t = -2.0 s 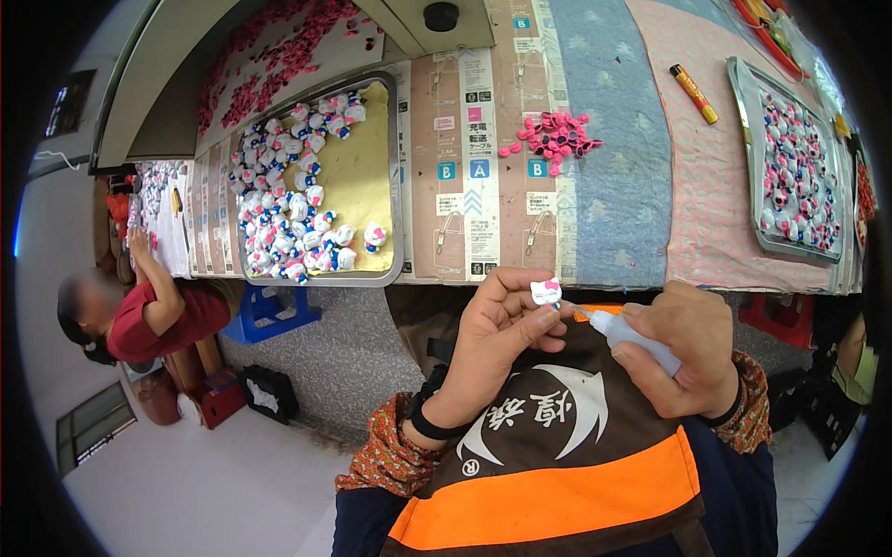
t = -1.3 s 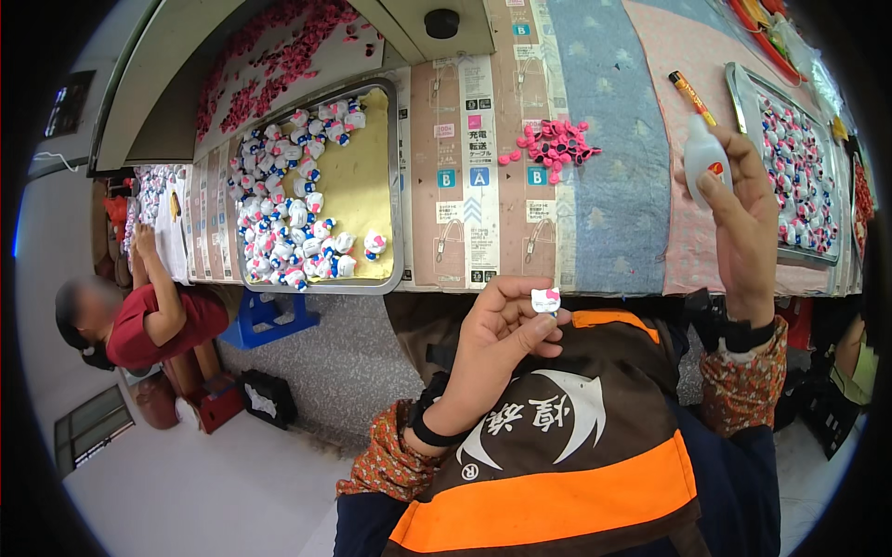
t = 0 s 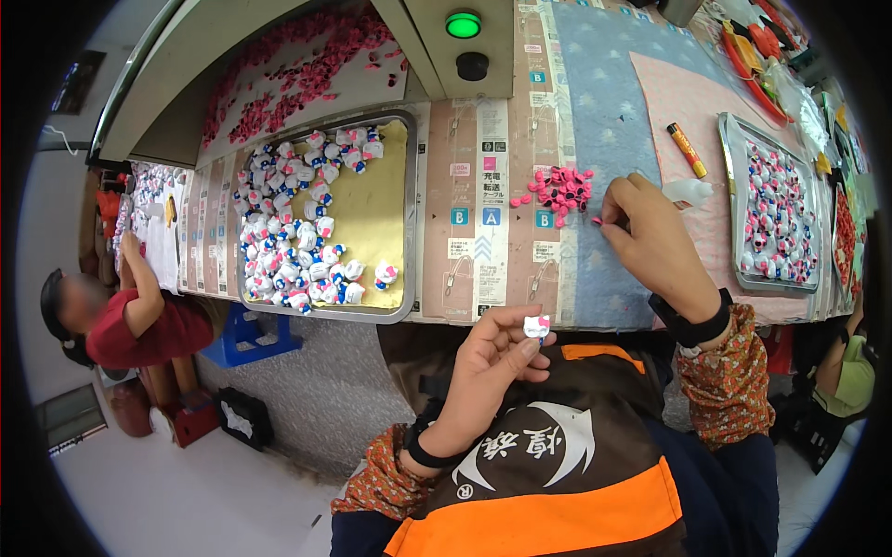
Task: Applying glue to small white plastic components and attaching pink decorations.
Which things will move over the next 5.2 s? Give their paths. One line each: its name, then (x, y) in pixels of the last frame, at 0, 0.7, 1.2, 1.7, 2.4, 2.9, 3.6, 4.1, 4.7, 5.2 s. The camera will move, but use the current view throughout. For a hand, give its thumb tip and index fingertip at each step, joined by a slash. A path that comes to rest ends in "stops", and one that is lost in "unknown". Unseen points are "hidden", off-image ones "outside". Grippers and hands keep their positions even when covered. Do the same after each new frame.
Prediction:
white cat figurine: (537, 327) (538, 325) (542, 326) (558, 337) (559, 349) (559, 348) (559, 351) (565, 359) stops
tiny pink sunglasses decoration: (596, 220) (600, 234) (576, 325) (566, 349) (569, 356) (566, 357) (561, 358) (567, 367) (574, 359) (574, 364)
left hand: (534, 343)/(535, 311) (536, 339)/(537, 307) (543, 345)/(537, 312) (557, 357)/(550, 323) (556, 363)/(553, 333) (552, 362)/(555, 333) (546, 351)/(557, 336) (553, 365)/(556, 342) (562, 370)/(561, 340) (566, 372)/(562, 342)
right hand: (616, 222)/(618, 213) (605, 240)/(606, 222) (589, 332)/(591, 317) (580, 352)/(586, 344) (580, 359)/(589, 352) (579, 357)/(592, 344) (580, 356)/(583, 348) (570, 371)/(591, 359) (588, 354)/(584, 344) (580, 366)/(573, 346)

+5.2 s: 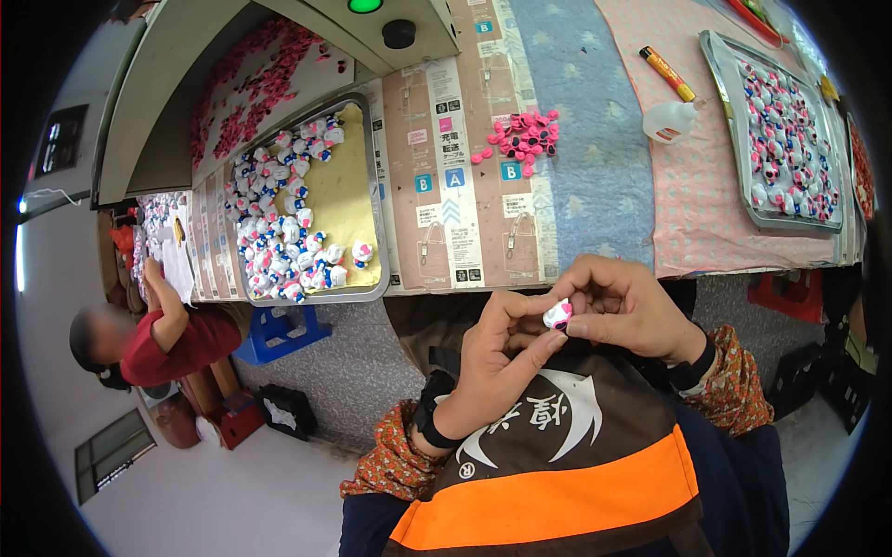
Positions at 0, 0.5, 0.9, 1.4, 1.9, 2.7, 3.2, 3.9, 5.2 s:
translucent glue bottle: (669, 121) (669, 121) (669, 121) (669, 121) (680, 175) (624, 343) (612, 346) (619, 342) (666, 123)
white cat figurine: (557, 315) (594, 298) (794, 153) hidden hidden hidden hidden hidden hidden
white cat figurine: (362, 253) (362, 253) (362, 253) (354, 256) (503, 253) (539, 284) (543, 292) (542, 297) (514, 280)
tiny pink sunglasses decoration: (563, 324) (590, 310) hidden hidden hidden hidden hidden hidden hidden
left hand: (555, 334)/(548, 301) (561, 306)/(575, 275) (319, 235)/(317, 218) (364, 264)/(345, 251) (496, 269)/(502, 226) (544, 307)/(533, 267) (545, 314)/(538, 275) (541, 315)/(542, 279) (510, 295)/(518, 259)
right hand: (568, 328)/(559, 305) (602, 313)/(605, 288) (790, 155)/(792, 146) (679, 150)/(680, 96) (673, 194)/(668, 156) (608, 353)/(620, 318) (601, 352)/(609, 322) (607, 351)/(614, 319) (544, 175)/(536, 161)

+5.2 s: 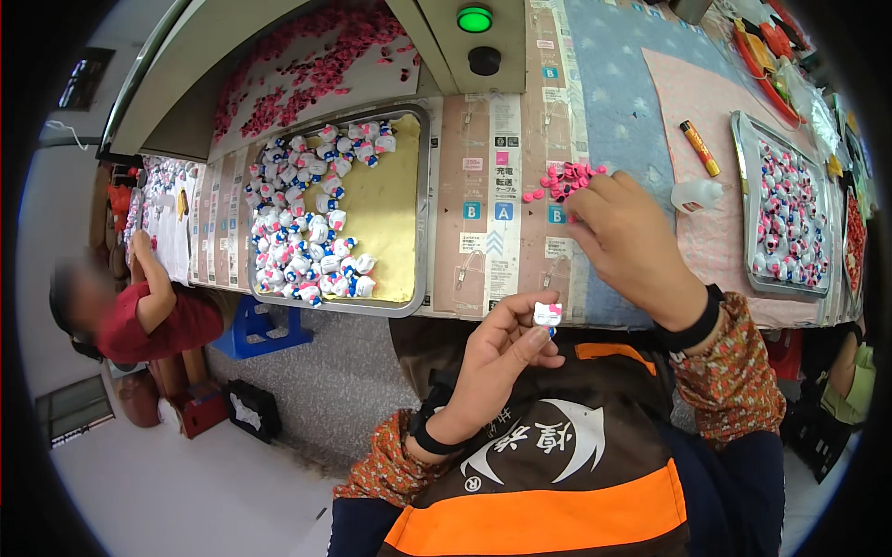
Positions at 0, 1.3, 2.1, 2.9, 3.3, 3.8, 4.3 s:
white cat figurine: (548, 316) (563, 331) (574, 340) (571, 347) (567, 349) (566, 354) (568, 359)
tiny pink sunglasses decoration: hidden (570, 347) (574, 350) (575, 357) (572, 358) (569, 364) (569, 369)
left hand: (542, 329)/(549, 297) (562, 353)/(558, 312) (568, 359)/(570, 321) (567, 360)/(563, 334) (559, 362)/(558, 333) (561, 363)/(557, 340) (560, 373)/(563, 344)
right hand: (587, 224)/(584, 211) (587, 351)/(590, 342) (590, 353)/(603, 351) (590, 362)/(604, 359) (582, 362)/(597, 352) (585, 362)/(585, 349) (584, 369)/(587, 354)

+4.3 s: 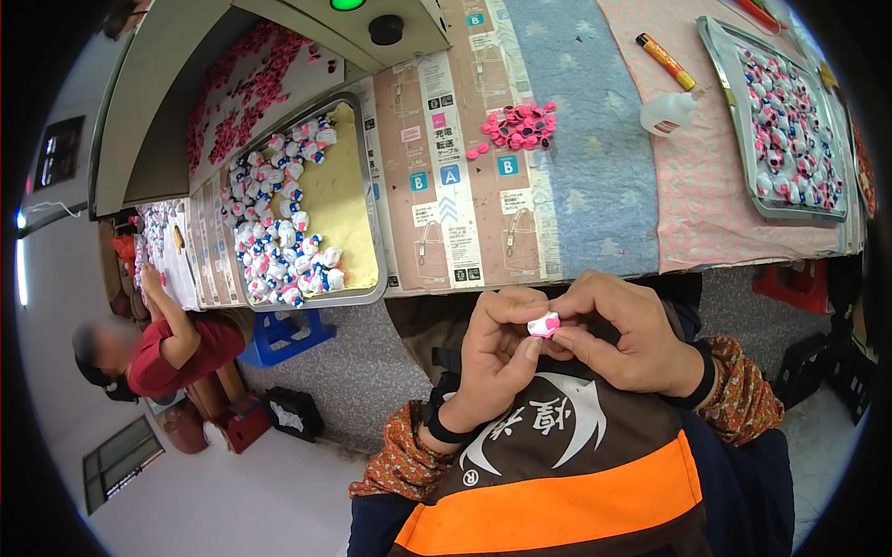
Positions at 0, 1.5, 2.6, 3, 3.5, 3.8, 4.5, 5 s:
tiny pink sunglasses decoration: (546, 336) (550, 318) (549, 328) (550, 323) hidden hidden hidden (555, 329)
left hand: (540, 339)/(537, 308) (539, 330)/(525, 299) (539, 330)/(542, 299) (545, 328)/(543, 290) (546, 336)/(539, 301) (541, 332)/(537, 302) (542, 327)/(547, 296) (548, 332)/(549, 298)
right hand: (563, 334)/(563, 317) (566, 324)/(575, 314) stops

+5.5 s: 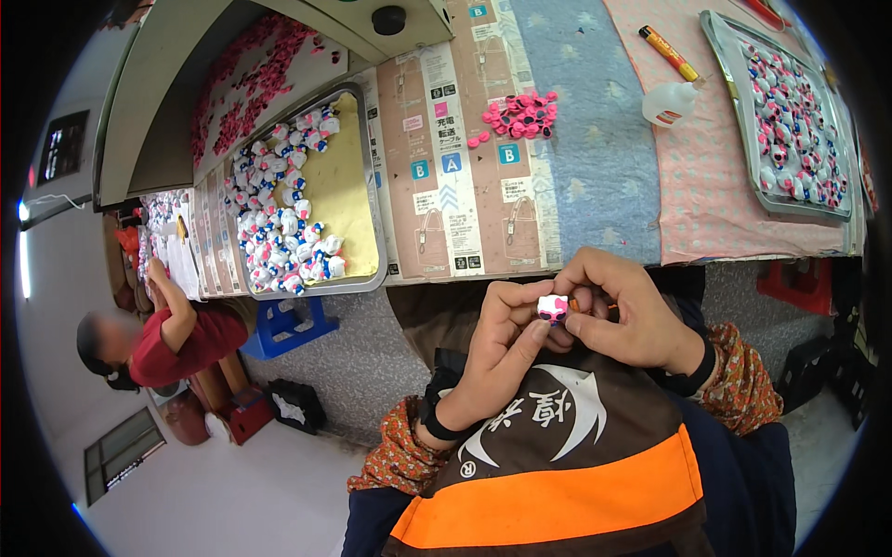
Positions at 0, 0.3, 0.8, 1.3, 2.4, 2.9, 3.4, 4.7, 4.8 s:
translucent glue bottle: (669, 103) (669, 103) (669, 103) (669, 103) (675, 107) (670, 190) (634, 336) (623, 340) (619, 337)
white cat figurine: (553, 306) (556, 307) (559, 309) (656, 229) hidden hidden hidden hidden hidden
white cat figurine: (330, 245) (330, 245) (330, 245) (330, 245) (374, 237) (498, 256) (528, 278) (532, 288) (534, 289)
tiny pink sunglasses decoration: (553, 317) (553, 317) (601, 283) (651, 244) hidden hidden hidden hidden hidden
left hand: (544, 322)/(544, 286) (545, 327)/(544, 291) (550, 317)/(554, 297) (527, 280)/(526, 222) (364, 246)/(373, 222) (499, 270)/(499, 241) (538, 297)/(518, 267) (540, 306)/(526, 276) (539, 307)/(526, 274)
right hand: (569, 318)/(570, 300) (567, 319)/(568, 303) (565, 319)/(574, 303) (656, 235)/(664, 225) (679, 129)/(678, 89) (666, 212)/(657, 160) (616, 349)/(629, 312) (608, 345)/(621, 318) (606, 345)/(617, 314)

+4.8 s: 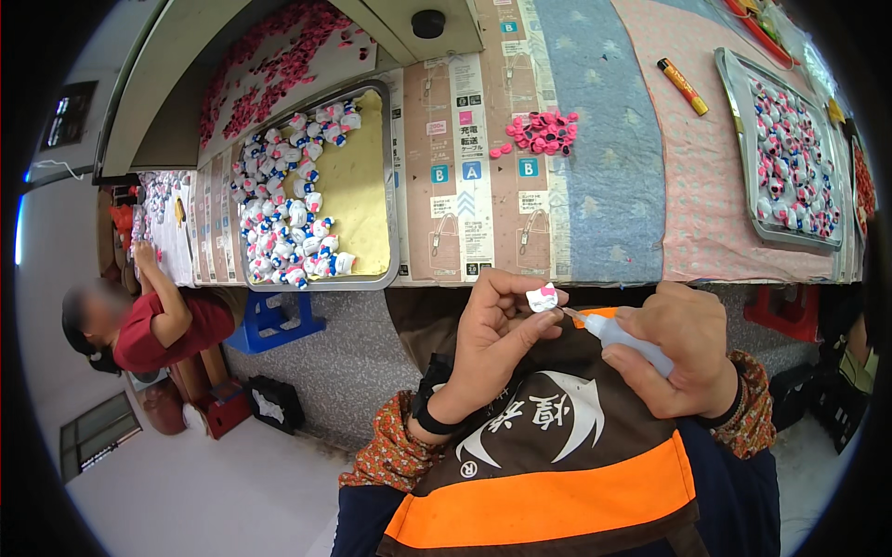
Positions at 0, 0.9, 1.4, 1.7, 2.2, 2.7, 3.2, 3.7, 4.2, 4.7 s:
translucent glue bottle: (630, 344) (686, 134) stops
white cat figurine: (542, 298) (536, 290) (518, 278) (514, 279) (504, 280) (498, 280) (505, 281) (511, 282) (514, 284) (508, 281)
left hand: (547, 316)/(536, 283) (539, 307)/(535, 275) (525, 297)/(514, 267) (522, 296)/(508, 265) (510, 297)/(503, 268) (500, 296)/(499, 266) (507, 299)/(506, 264) (510, 297)/(512, 255) (515, 299)/(516, 258) (506, 296)/(509, 252)
right hand: (613, 352)/(626, 323) (689, 148)/(692, 111) (741, 166)/(757, 128) (614, 170)/(601, 141) (589, 148)/(581, 139) (608, 147)/(596, 136) (581, 160)/(585, 151) (594, 187)/(593, 176) (568, 148)/(557, 136) (574, 182)/(582, 188)

